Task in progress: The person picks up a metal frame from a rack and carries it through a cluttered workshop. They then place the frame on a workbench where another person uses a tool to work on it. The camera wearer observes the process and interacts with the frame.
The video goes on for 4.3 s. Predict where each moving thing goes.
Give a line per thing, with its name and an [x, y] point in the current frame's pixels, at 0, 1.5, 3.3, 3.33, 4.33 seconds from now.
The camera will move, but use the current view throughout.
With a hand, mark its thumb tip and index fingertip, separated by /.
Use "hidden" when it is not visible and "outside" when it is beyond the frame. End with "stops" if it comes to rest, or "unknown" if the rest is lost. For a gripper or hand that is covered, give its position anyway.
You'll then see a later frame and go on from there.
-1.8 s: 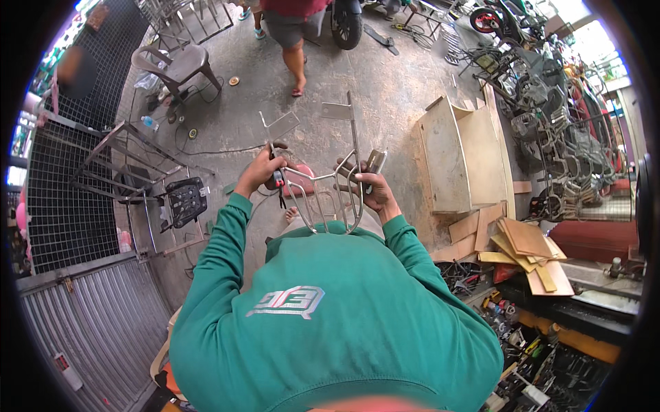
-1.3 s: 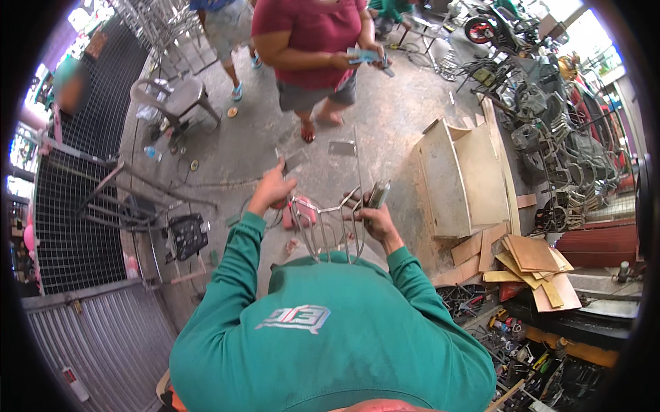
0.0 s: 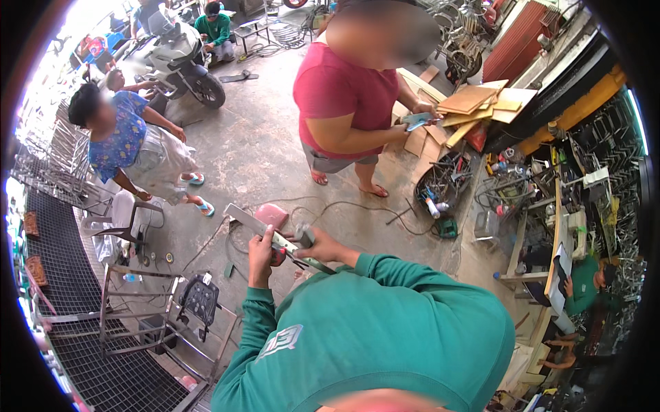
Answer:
chrome tubular luggage rack frame: [278, 239] [220, 304] [242, 34] [244, 32] outside
silver locking pliers: [305, 237] [216, 280] [262, 31] [264, 29] outside
small black and red tape measure: [278, 255] [225, 327] [226, 45] [228, 41] outside
left hand: [271, 225]/[280, 230] [215, 312]/[220, 314] [231, 32]/[240, 37] [233, 29]/[242, 33] outside
right hand: [294, 253]/[288, 235] [216, 298]/[216, 290] [251, 35]/[256, 35] [253, 34]/[258, 33] outside

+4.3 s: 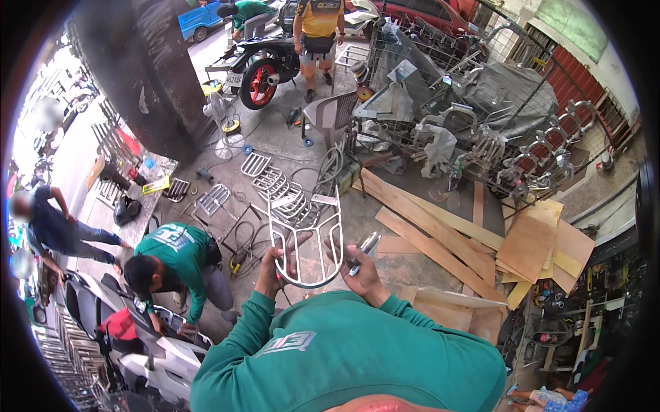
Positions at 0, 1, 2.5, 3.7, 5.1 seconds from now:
chrome tubular luggage rack frame: [306, 239] [289, 138] [284, 111] [292, 117] [268, 144]
silver locking pliers: [364, 249] [316, 135] [309, 113] [317, 118] [296, 151]
small black and red tape measure: [279, 275] [264, 163] [254, 126] hidden [247, 149]
left hand: [280, 251]/[293, 231] [268, 145]/[281, 144] [264, 112]/[269, 113] [292, 112]/[302, 109] [259, 132]/[258, 138]
right hand: [351, 249]/[349, 247] [308, 129]/[299, 130] [301, 116]/[301, 116] [305, 121]/[294, 125] [280, 156]/[280, 153]

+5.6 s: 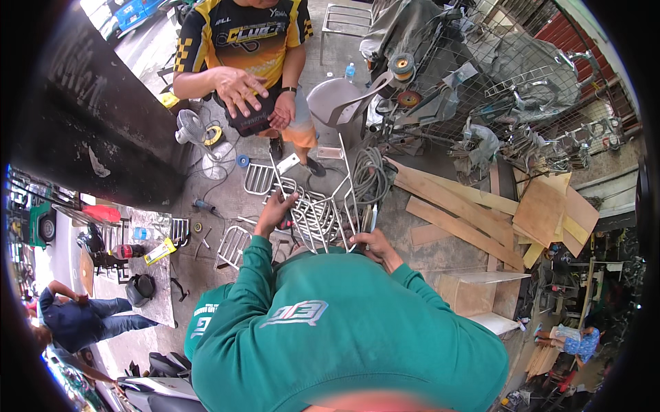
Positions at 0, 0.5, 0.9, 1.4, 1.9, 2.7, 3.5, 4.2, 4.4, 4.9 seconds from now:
chrome tubular luggage rack frame: [318, 206] [343, 220] [386, 244] [439, 281] [469, 362] outside outside outside stops
silver locking pliers: [370, 221] [389, 246] [409, 277] [459, 306] [465, 386] outside outside outside outside outside
small black and red tape measure: [286, 222] [305, 231] [366, 266] [426, 297] [469, 317] hidden hidden hidden [515, 403] outside
left hand: [297, 196]/[290, 197] [325, 212]/[320, 206] [363, 222]/[370, 221] [427, 250]/[421, 255] [472, 337]/[470, 333] [473, 362]/[472, 358] [505, 381]/[504, 378] [513, 400]/[511, 399] [515, 402]/[514, 402] outside
right hand: [353, 239]/[346, 230] [370, 258]/[366, 245] [390, 282]/[390, 268] [448, 305]/[445, 301] [472, 373]/[472, 370] outside outside outside outside outside

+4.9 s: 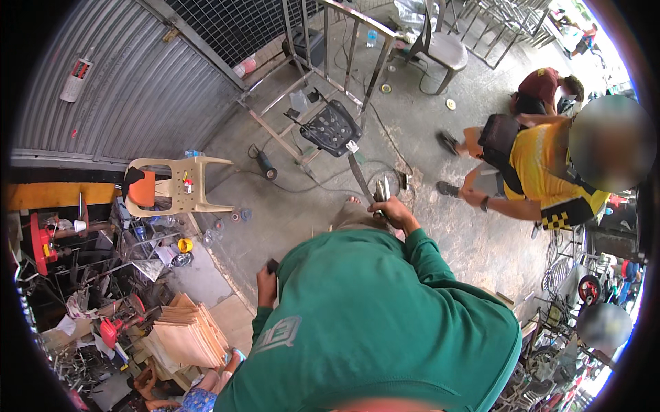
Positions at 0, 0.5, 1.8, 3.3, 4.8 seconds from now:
chrome tubular luggage rack frame: [363, 185] [358, 180] [299, 202] [305, 217] [297, 146]
silver locking pliers: [383, 193] [375, 191] [322, 224] [318, 246] [336, 258]
small black and red tape measure: [272, 267] [258, 206] hidden hidden hidden
left hand: [276, 270]/[277, 260] [255, 206]/[255, 205] [307, 178]/[310, 193] [326, 219]/[322, 214] [299, 140]/[293, 143]
right hand: [370, 210]/[375, 205] [357, 204]/[364, 203] [303, 227]/[306, 227] [315, 230]/[314, 228] [328, 242]/[329, 241]

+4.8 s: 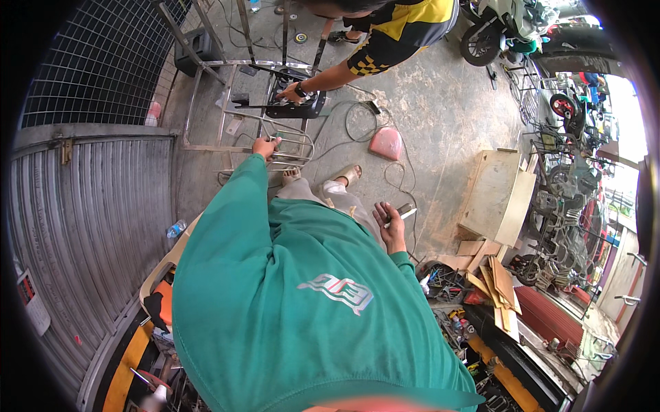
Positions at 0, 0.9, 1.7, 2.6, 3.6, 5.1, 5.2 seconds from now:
chrome tubular luggage rack frame: [285, 144] [291, 92] [295, 95] [294, 92] stops
left hand: [281, 138]/[275, 145] [285, 90]/[276, 92] [291, 90]/[280, 91] [292, 91]/[280, 92] [284, 120]/[277, 114] [277, 162]/[271, 161] [283, 143]/[275, 137]
right hand: [389, 206]/[385, 204] [390, 205]/[390, 206] [392, 205]/[393, 207] [392, 205]/[391, 207] [391, 200]/[388, 201] [392, 217]/[392, 220] [389, 217]/[388, 220]

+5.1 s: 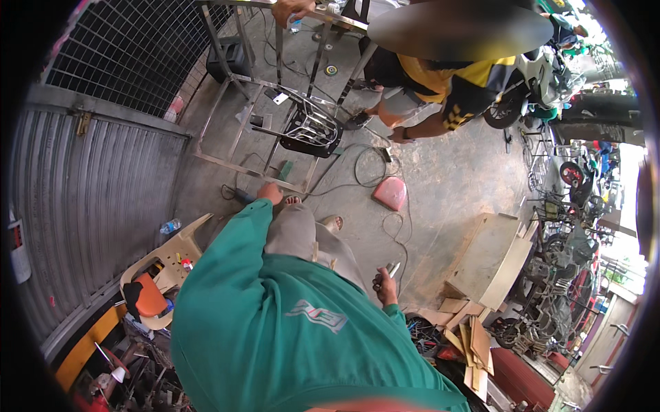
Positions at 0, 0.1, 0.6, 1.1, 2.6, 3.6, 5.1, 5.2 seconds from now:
chrome tubular luggage rack frame: [309, 126] [309, 126] [317, 122] [316, 160] [412, 299] hidden [407, 260] [404, 258]
silver locking pliers: [391, 271] [388, 267] [348, 303] [358, 280] [420, 294] [445, 283] [418, 238] [413, 236]
small black and red tape measure: hidden hidden hidden hidden [388, 218] hidden [321, 315] [322, 311]
left hand: [281, 192]/[275, 189] [291, 175]/[285, 167] [321, 132]/[303, 124] [315, 165]/[309, 160] [393, 228]/[390, 218] [377, 198]/[367, 191] [333, 314]/[328, 311] [333, 312]/[327, 308]
right hand: [380, 269]/[380, 272] [376, 269]/[375, 272] [335, 301]/[335, 305] [346, 277]/[343, 279] [426, 287]/[421, 286] [447, 273]/[441, 274] [423, 224]/[417, 236] [418, 220]/[413, 234]

